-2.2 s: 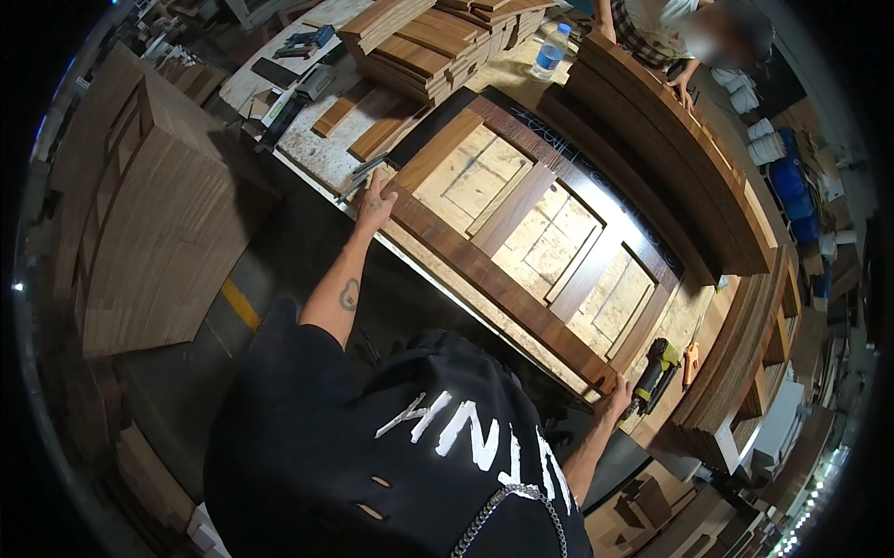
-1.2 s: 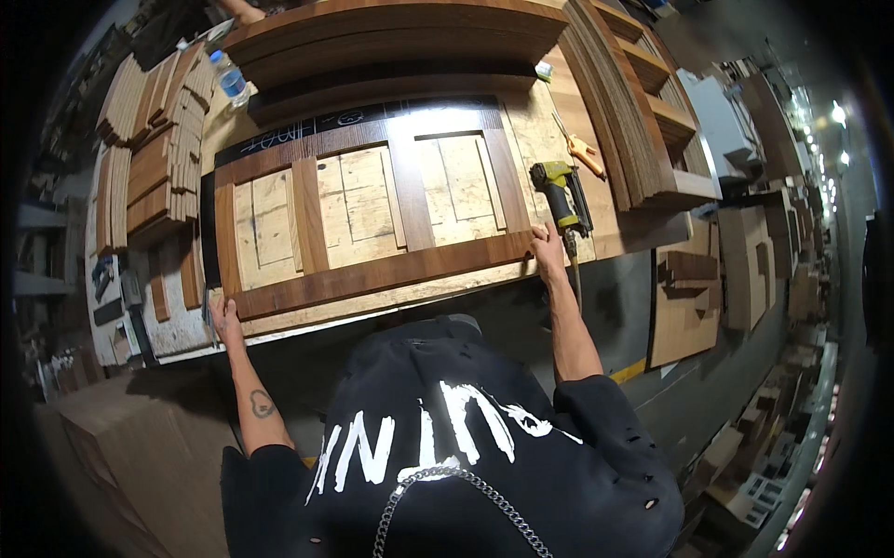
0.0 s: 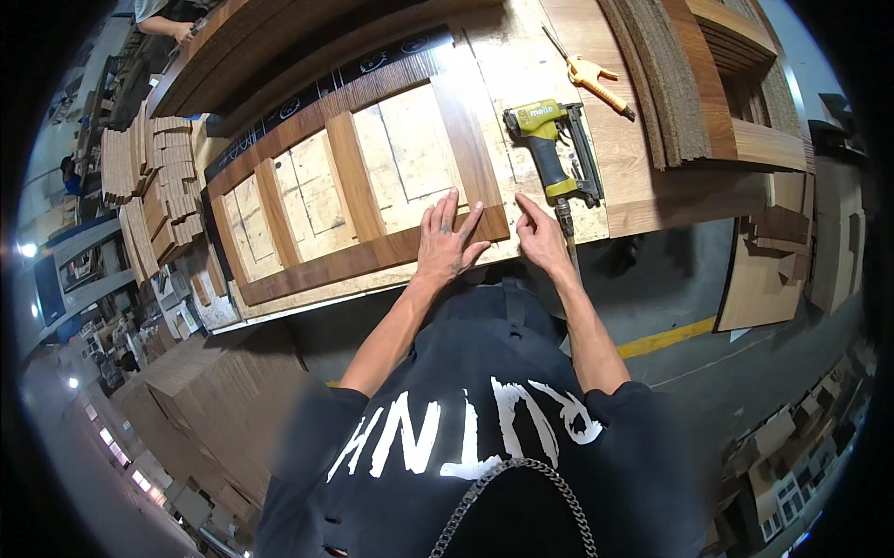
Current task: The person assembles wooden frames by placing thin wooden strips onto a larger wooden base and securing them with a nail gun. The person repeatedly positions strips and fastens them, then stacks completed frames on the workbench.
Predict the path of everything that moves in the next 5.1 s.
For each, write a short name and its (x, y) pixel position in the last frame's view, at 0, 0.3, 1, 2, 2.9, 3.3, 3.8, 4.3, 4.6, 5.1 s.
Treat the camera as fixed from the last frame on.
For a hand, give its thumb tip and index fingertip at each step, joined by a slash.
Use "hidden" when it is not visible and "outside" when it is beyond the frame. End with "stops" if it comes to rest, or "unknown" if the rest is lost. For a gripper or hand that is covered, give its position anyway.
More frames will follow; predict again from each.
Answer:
brown wooden frame with three openings: (319, 188) (321, 195) hidden (330, 210) (333, 219) (332, 220) (327, 208) (322, 196) stops
yellow pneumatic nail gun: (553, 145) (553, 145) (553, 145) (567, 185) (532, 210) (523, 214) (537, 215) (526, 214) (528, 212) (502, 235)
right hand: (526, 226)/(519, 190) (518, 244)/(505, 200) (525, 242)/(508, 201) (570, 195)/(575, 190) (545, 225)/(548, 212) (539, 229)/(536, 213) (547, 234)/(548, 217) (538, 232)/(540, 214) (538, 231)/(542, 209) (516, 249)/(518, 228)

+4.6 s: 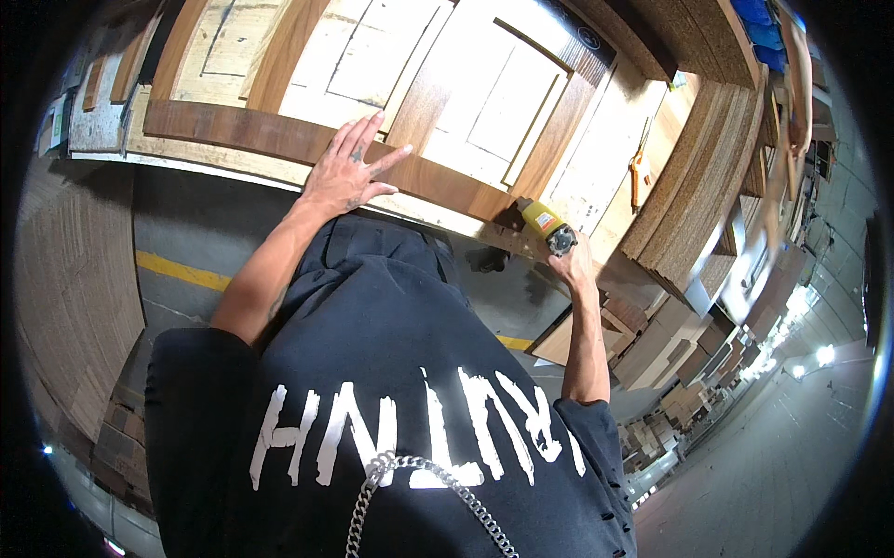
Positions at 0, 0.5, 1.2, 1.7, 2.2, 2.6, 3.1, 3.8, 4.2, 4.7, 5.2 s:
brown wooden frame with three openings: (363, 61) (369, 59) (371, 52) (366, 59) (369, 57) (373, 54) (369, 50) (364, 48) (359, 39) (362, 46) (361, 47)
yellow pneumatic nail gun: (548, 227) (528, 235) (457, 166) (460, 193) (450, 188) (446, 182) (440, 171) (379, 145) (323, 125) (313, 150) (322, 152)
left hand: (392, 192)/(411, 148) (387, 189)/(402, 144) (384, 187)/(401, 144) (385, 192)/(399, 148) (385, 190)/(398, 148) (381, 187)/(400, 146) (377, 179)/(400, 142) (264, 157)/(271, 109) stops
right hand: (539, 244)/(546, 227) (524, 250)/(530, 233) (448, 187)/(459, 180) (454, 213)/(459, 187) (448, 208)/(452, 179) (447, 205)/(450, 177) (442, 197)/(446, 176) (363, 168)/(382, 161) (309, 148)/(328, 134) (314, 171)/(323, 134) (319, 179)/(333, 138)

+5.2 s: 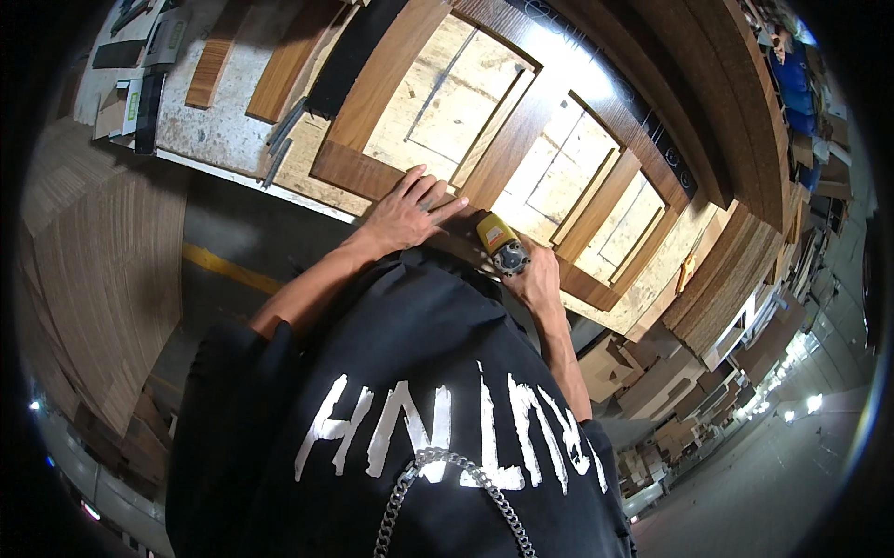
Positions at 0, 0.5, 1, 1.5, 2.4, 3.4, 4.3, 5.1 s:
yellow pneumatic nail gun: (501, 244) (491, 233) (495, 246) (453, 223) (418, 180) (405, 185) (398, 180) (435, 213)
left hand: (440, 230)/(467, 199) (432, 211)/(464, 195) (394, 201)/(380, 144) (348, 189)/(330, 135) (351, 185)/(339, 136) (351, 184)/(339, 136) (348, 178)/(339, 135) (353, 184)/(340, 134)
right hand: (502, 269)/(512, 234) (492, 259)/(496, 225) (495, 270)/(503, 245) (446, 245)/(453, 223) (406, 208)/(421, 177) (388, 208)/(400, 174) (385, 210)/(394, 167) (423, 240)/(434, 208)

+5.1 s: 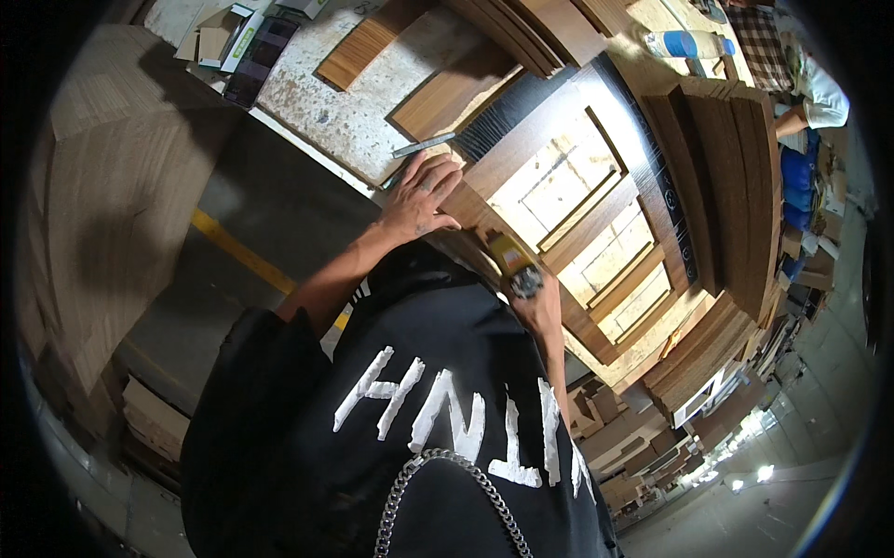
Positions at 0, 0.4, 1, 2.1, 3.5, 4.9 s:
brown wooden frame with three openings: (606, 251) (607, 255) (593, 234) (701, 280) (598, 241) (596, 236)
yellow pneumatic nail gun: (514, 265) (601, 352) (643, 351) stops
left hand: (450, 219)/(460, 173) (465, 226)/(467, 170) (561, 210)/(553, 171) (687, 208)/(682, 174) (523, 275)/(502, 282) (514, 202)/(486, 176)
right hand: (507, 287)/(518, 262) (586, 357)/(587, 354) (639, 322)/(647, 321) (695, 373)/(700, 350) (619, 323)/(633, 320) (623, 315)/(638, 313)

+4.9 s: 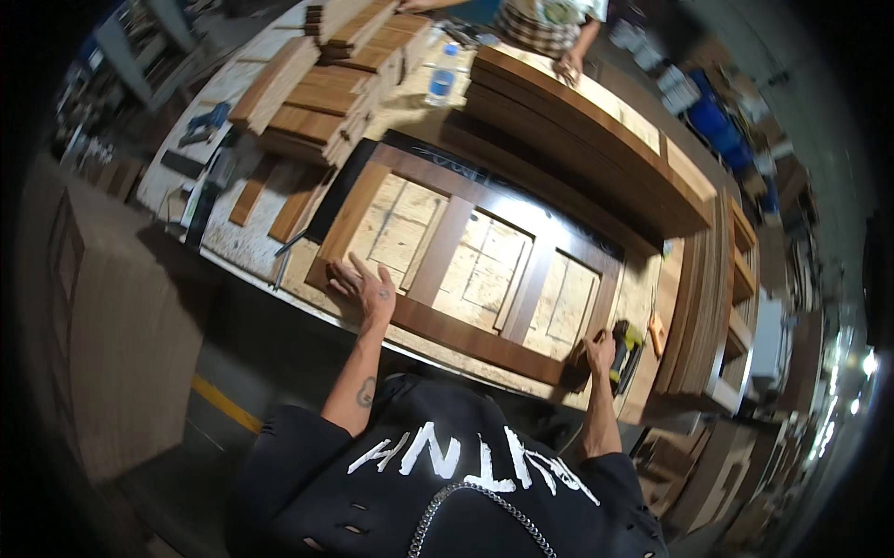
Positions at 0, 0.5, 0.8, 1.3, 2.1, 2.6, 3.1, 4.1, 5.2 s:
brown wooden frame with three openings: (483, 271) (478, 272) (465, 276) (465, 280) (474, 286) (475, 288) (477, 284) (471, 294) (481, 287)
yellow pneumatic nail gun: (626, 352) (626, 352) (626, 352) (633, 361) (635, 302) (633, 299) (632, 293) (603, 399) (578, 392)
left hand: (380, 266)/(348, 254) (460, 231)/(428, 213) (454, 217)/(422, 203) (453, 220)/(422, 207) (453, 222)/(422, 208) (453, 221)/(422, 207) (456, 220)/(425, 207) (459, 215)/(436, 198) (461, 225)/(445, 197)
right hand: (584, 340)/(603, 331) (573, 332)/(585, 342) (589, 342)/(594, 341) (623, 360)/(628, 359) (629, 311)/(631, 307) (631, 305)/(633, 303) (627, 300)/(629, 297) (609, 407)/(608, 395) (585, 403)/(582, 383)

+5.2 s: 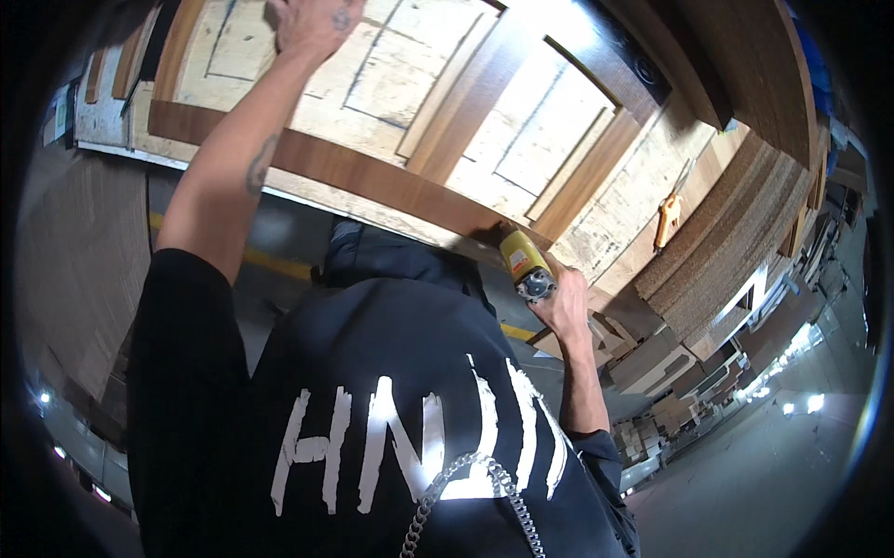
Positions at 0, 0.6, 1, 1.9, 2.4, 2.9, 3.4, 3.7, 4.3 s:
brown wooden frame with three openings: (394, 78) (402, 76) (405, 76) (408, 77) (409, 61) (406, 58) (406, 59) (405, 59) (391, 74)
yellow pneumatic nail gun: (525, 265) (476, 230) (474, 227) (504, 198) (591, 60) (586, 65) (572, 49) (569, 54) outside
right hand: (529, 288)/(536, 255) (476, 259)/(485, 219) (476, 256)/(484, 213) (500, 230)/(504, 198) (579, 76)/(589, 72) (576, 81)/(585, 80) (558, 64)/(567, 61) (556, 74)/(562, 68) outside

